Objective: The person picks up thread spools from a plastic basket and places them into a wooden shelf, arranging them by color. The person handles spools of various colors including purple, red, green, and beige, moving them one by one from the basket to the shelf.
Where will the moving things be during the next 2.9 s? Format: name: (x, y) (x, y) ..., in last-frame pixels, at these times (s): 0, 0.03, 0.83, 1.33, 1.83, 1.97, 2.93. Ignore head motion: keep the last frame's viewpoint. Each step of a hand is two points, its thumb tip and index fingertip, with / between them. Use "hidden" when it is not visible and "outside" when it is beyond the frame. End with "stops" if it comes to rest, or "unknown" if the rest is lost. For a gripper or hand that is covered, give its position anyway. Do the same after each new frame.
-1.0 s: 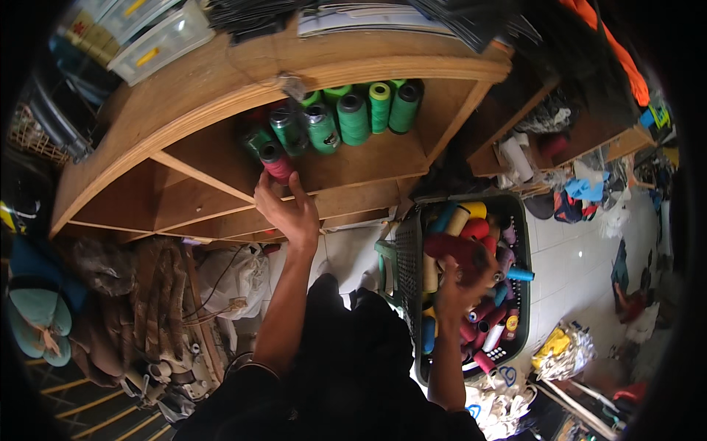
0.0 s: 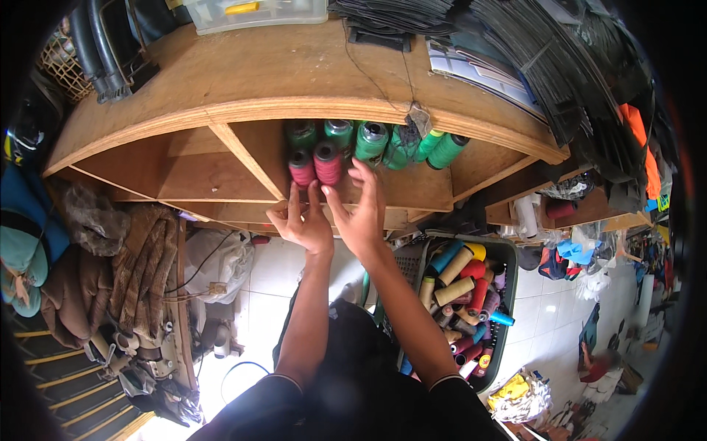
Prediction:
small pinkish-red thread spool: (302, 169) (298, 169) (363, 268) stops
left hand: (310, 186)/(294, 184) (309, 187)/(293, 185) (258, 382)/(172, 352) outside/(124, 408) outside outside (197, 349)/(126, 253)
right hand: (328, 189)/(354, 160) (331, 196)/(357, 167) (436, 277)/(450, 273) (445, 275)/(454, 273) stops

